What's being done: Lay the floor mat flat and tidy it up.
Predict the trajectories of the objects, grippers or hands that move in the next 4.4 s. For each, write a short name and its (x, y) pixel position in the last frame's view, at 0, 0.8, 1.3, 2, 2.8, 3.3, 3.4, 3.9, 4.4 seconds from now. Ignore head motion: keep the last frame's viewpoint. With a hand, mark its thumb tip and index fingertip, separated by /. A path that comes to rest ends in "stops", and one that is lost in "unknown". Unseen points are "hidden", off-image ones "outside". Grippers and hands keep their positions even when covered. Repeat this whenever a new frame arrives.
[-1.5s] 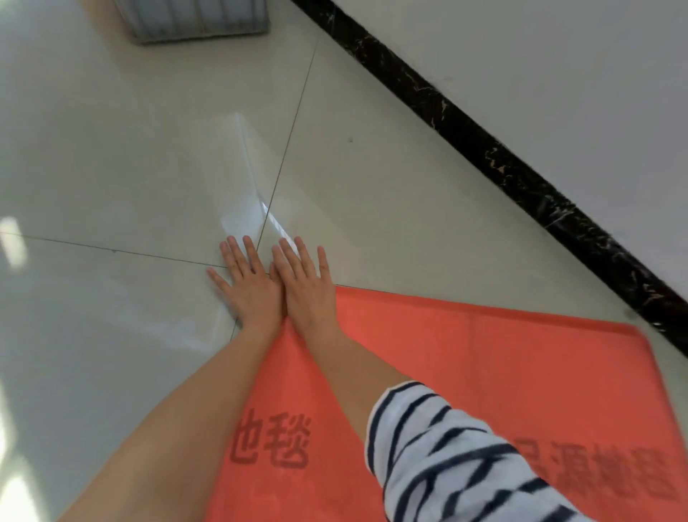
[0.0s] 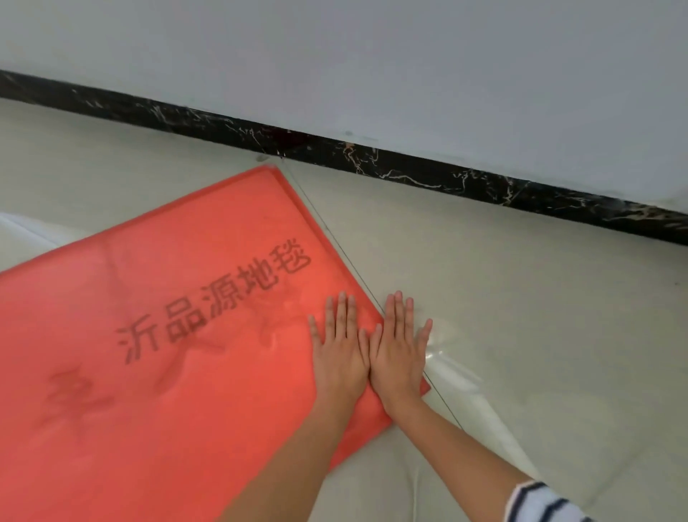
left hand: (360, 330)/(346, 304) (360, 333)/(343, 304) (354, 370)/(325, 340) (331, 409)/(329, 339) (156, 148)/(126, 134) (217, 179)/(202, 164) (216, 181)/(199, 170) (224, 179)/(204, 157) (238, 175)/(220, 158)
right hand: (384, 324)/(396, 299) (388, 335)/(386, 307) (363, 359)/(367, 312) (372, 334)/(347, 307) (220, 120)/(221, 106) (243, 171)/(241, 156) (243, 171)/(244, 157) (242, 171)/(247, 153) (255, 189)/(249, 168)

